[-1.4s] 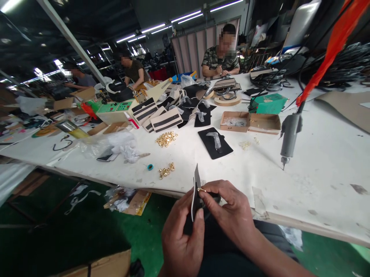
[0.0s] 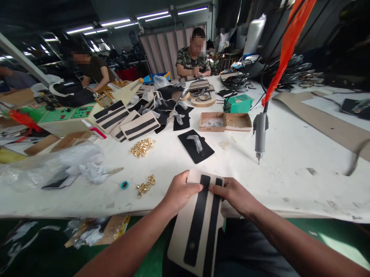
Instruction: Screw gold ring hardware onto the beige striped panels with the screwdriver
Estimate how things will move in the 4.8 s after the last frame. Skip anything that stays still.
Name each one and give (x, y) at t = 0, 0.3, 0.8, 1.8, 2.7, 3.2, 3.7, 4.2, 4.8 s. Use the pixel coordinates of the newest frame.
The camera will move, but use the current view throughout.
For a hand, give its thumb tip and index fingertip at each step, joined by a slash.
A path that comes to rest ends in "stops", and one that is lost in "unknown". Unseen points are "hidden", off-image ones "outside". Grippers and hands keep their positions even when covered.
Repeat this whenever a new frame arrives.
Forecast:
beige striped panel with black reverse: (197, 222) (201, 212) (209, 215) (208, 219) (206, 210) (205, 205) (205, 205) (207, 208) (211, 212)
left hand: (204, 186)/(202, 180) (209, 179)/(209, 171) (210, 184)/(211, 175) (214, 193)/(214, 186) (211, 187)/(212, 183) (210, 187)/(211, 183) (210, 187)/(211, 183) (213, 189)/(211, 184) (214, 188)/(211, 184)
right hand: (208, 187)/(209, 194) (215, 180)/(214, 183) (218, 185)/(217, 187) (217, 187)/(217, 187) (216, 184)/(218, 184) (234, 145)/(233, 141) (233, 148)/(233, 149) (234, 148)/(235, 151) (210, 184)/(212, 188)

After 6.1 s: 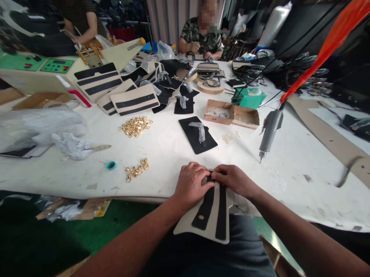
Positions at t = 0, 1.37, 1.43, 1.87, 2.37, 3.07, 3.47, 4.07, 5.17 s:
gray electric screwdriver: (269, 133) (269, 133) (269, 133) (269, 133) (272, 132) (244, 145) (243, 147) (240, 149) (246, 147)
right hand: (212, 175)/(214, 180) (211, 177)/(213, 179) (211, 177)/(213, 180) (218, 171)/(218, 177) (261, 131)/(268, 130) (222, 151)/(224, 159) (219, 152)/(221, 160) (212, 159)/(218, 165) (234, 146)/(221, 152)

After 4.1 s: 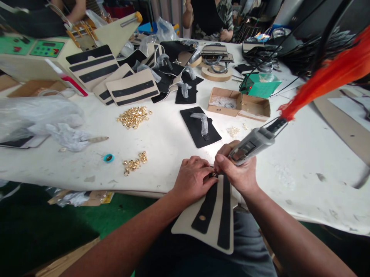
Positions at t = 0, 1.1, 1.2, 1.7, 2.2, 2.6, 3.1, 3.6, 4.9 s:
beige striped panel with black reverse: (208, 209) (204, 200) (203, 197) (209, 171) (209, 184) (211, 199) (200, 188) (198, 186) (202, 185)
gray electric screwdriver: (250, 146) (254, 144) (277, 132) (285, 133) (274, 141) stops
gold ring hardware: hidden hidden hidden hidden (202, 174) (200, 155) (192, 152) (190, 154) (196, 155)
left hand: (217, 179)/(214, 172) (215, 179)/(214, 173) (214, 178)/(213, 169) (208, 167)/(206, 155) unknown
right hand: (215, 156)/(221, 162) (242, 142)/(225, 148) (283, 125)/(251, 127) (278, 141)/(274, 133) (245, 201)/(236, 200) (241, 193)/(239, 175) (212, 215)/(212, 212) (210, 208)/(211, 208) (216, 218)/(207, 209)

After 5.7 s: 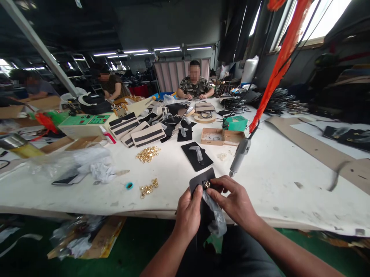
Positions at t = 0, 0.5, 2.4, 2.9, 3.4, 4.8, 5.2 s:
beige striped panel with black reverse: (197, 155) (197, 155) (197, 155) (192, 157) (189, 176) (158, 241) (173, 227)
gold ring hardware: hidden hidden hidden hidden hidden (156, 206) (171, 210)
right hand: (208, 190)/(209, 184) (211, 193)/(207, 190) (224, 202)/(223, 209) (194, 159)/(197, 153) (186, 172)/(190, 163) (157, 206)/(159, 209) (174, 213)/(172, 213)

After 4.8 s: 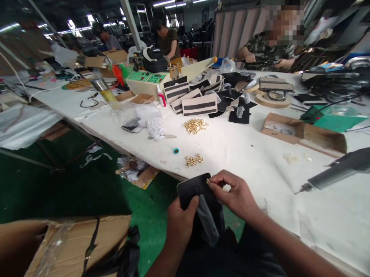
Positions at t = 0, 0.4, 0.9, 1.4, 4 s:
beige striped panel with black reverse: (201, 209) (231, 207) (256, 217) (270, 223) (261, 225)
gold ring hardware: (209, 181) (227, 193) (244, 200) (251, 201) hidden
left hand: (199, 195)/(198, 194) (225, 200)/(221, 196) (241, 211)/(237, 201) (247, 218)/(247, 204) (249, 195)/(252, 187)
right hand: (211, 182)/(211, 184) (231, 198)/(229, 197) (249, 206)/(244, 203) (256, 208)/(250, 206) (264, 180)/(264, 181)

